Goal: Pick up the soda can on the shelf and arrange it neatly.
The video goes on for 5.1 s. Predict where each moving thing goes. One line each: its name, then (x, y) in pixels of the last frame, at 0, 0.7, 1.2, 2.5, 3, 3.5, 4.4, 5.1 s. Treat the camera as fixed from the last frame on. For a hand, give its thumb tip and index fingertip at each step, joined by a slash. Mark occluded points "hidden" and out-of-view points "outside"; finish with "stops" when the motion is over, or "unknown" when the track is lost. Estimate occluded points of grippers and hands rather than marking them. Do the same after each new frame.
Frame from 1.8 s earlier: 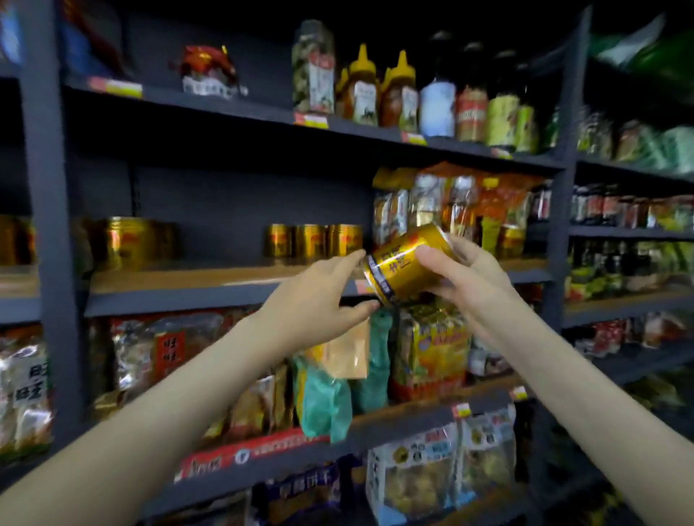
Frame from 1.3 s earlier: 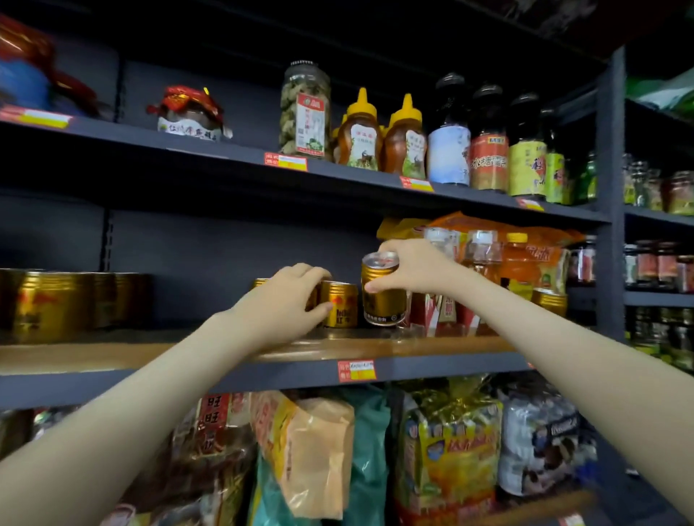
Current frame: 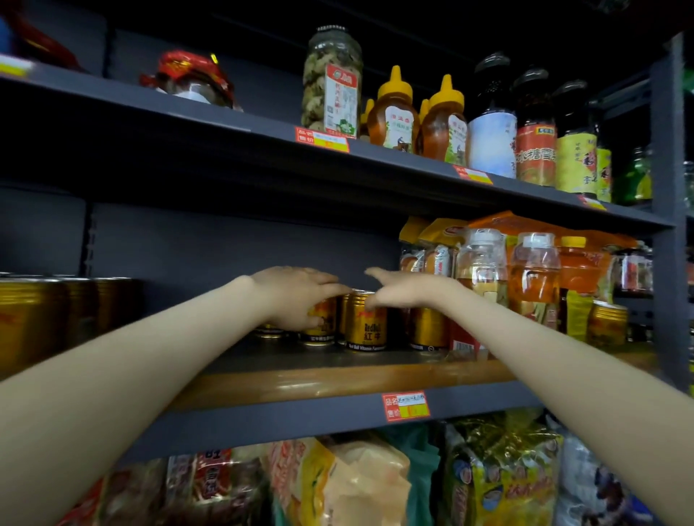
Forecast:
gold Red Bull can: (365, 321) (358, 260) hidden hidden hidden (148, 306) (142, 310) (129, 311)
gold Red Bull can: (269, 330) (269, 330) (269, 330) (269, 330) (269, 330) (269, 330) (269, 330) (223, 312)
left hand: (328, 318)/(358, 280) (361, 306)/(335, 233) unknown
right hand: (363, 308)/(365, 267) (330, 299)/(351, 197) unknown

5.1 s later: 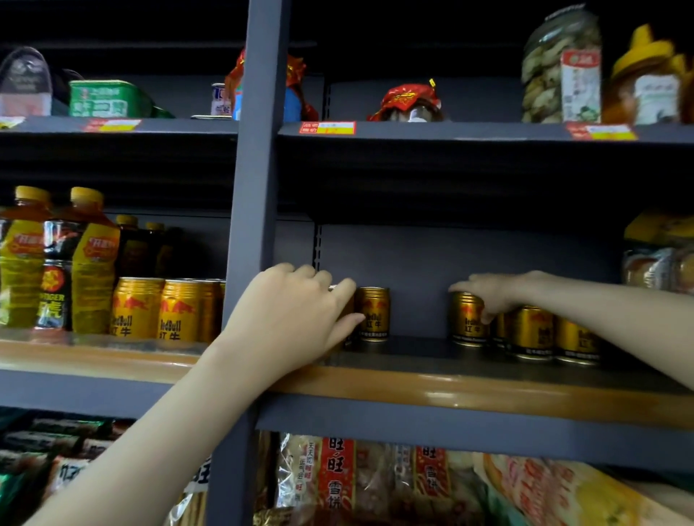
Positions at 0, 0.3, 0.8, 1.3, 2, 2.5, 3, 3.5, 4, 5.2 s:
gold Red Bull can: (468, 318) (455, 318) (423, 320) hidden hidden hidden hidden hidden hidden (390, 316)
left hand: (360, 309)/(329, 295) (355, 316)/(331, 299) (362, 302)/(347, 275) (468, 350)/(416, 230) unknown
right hand: (472, 319)/(449, 290) (479, 310)/(443, 283) (454, 315)/(440, 282) (508, 307)/(501, 193) unknown

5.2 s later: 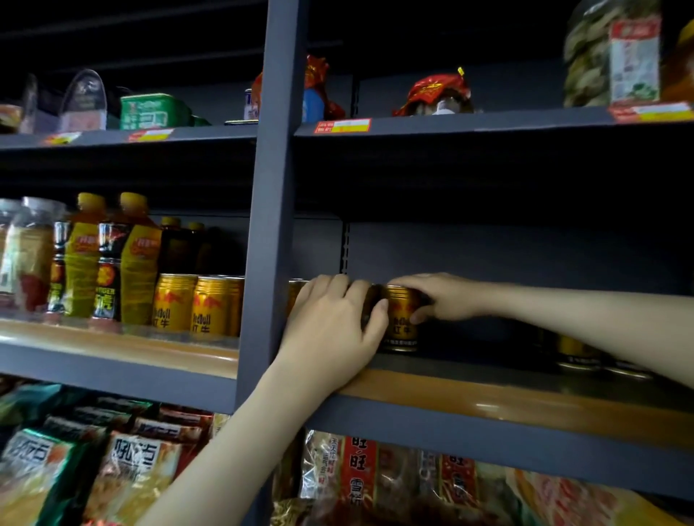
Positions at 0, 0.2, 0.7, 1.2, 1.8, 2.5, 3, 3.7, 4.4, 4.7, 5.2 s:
gold Red Bull can: (567, 331) (567, 331) (567, 331) (552, 328) outside hidden hidden hidden (436, 296) (393, 319) (389, 318)
left hand: (385, 298)/(368, 287) (377, 298)/(360, 297) (552, 372)/(500, 362) (554, 374)/(510, 364) outside unknown
right hand: (407, 317)/(383, 283) (405, 317)/(383, 283) (621, 356)/(591, 310) (548, 336)/(552, 287) outside unknown

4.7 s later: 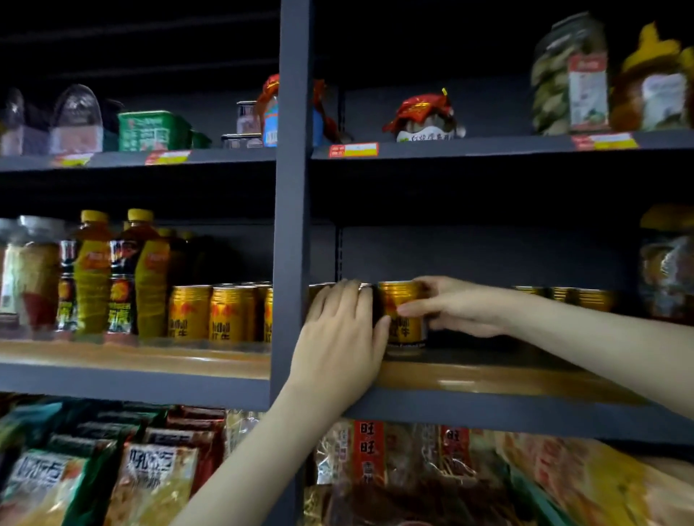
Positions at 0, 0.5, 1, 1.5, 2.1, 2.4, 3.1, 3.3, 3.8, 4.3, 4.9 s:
gold Red Bull can: (594, 300) (594, 300) (594, 318) (589, 301) outside hidden hidden hidden hidden outside (392, 308)
left hand: (381, 315)/(362, 301) (376, 312)/(357, 300) (491, 353)/(456, 353) (492, 353)/(458, 355) outside/(598, 402) unknown
right hand: (397, 316)/(391, 295) (388, 311)/(384, 289) (563, 311)/(585, 277) (563, 296)/(585, 269) outside/(622, 388) unknown

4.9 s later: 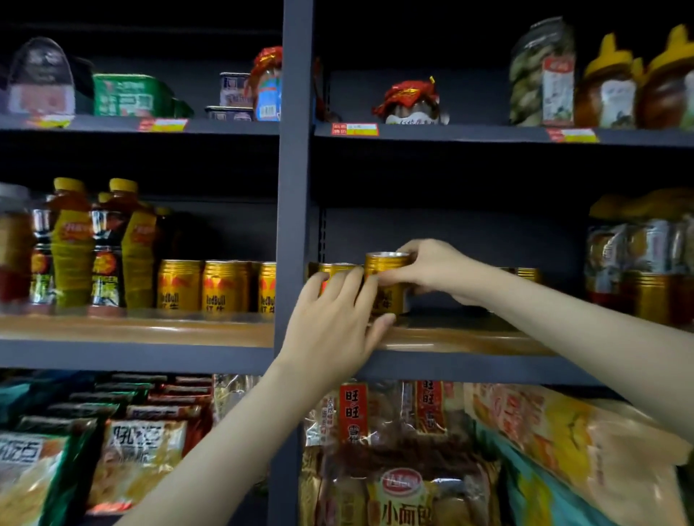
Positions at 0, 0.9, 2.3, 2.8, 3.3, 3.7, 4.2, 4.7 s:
gold Red Bull can: (387, 282) (386, 297) (386, 297) (386, 297) (386, 297) (386, 297) (386, 297) (393, 295)
gold Red Bull can: (509, 290) (497, 288) hidden outside outside (519, 365) (481, 255) (432, 292)
left hand: (382, 307)/(359, 286) (462, 298)/(424, 294) unknown
right hand: (370, 278)/(385, 261) (503, 298)/(490, 266) unknown

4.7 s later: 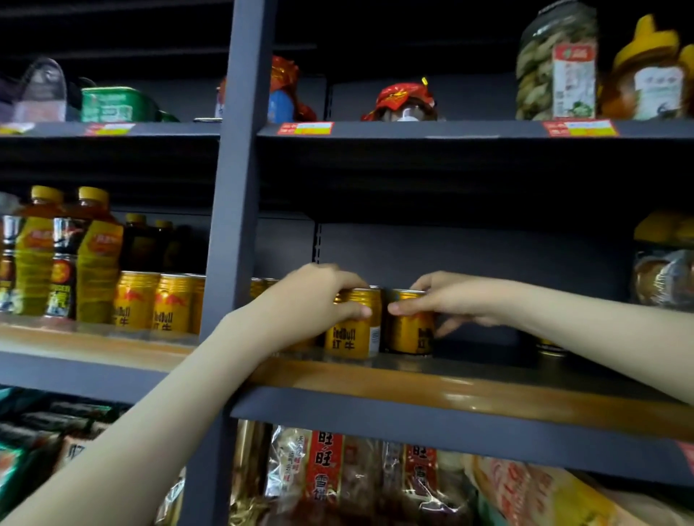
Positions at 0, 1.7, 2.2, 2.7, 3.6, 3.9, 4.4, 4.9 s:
gold Red Bull can: (551, 347) (526, 429) outside outside outside (436, 391) (417, 321) (407, 325)
left hand: (372, 308)/(369, 286) (524, 458)/(447, 336) outside outside (300, 499)/outside (328, 371)/(314, 323) (371, 343)/(359, 297) (340, 314)/(343, 288)
right hand: (388, 311)/(399, 308) (463, 467)/(481, 339) unknown

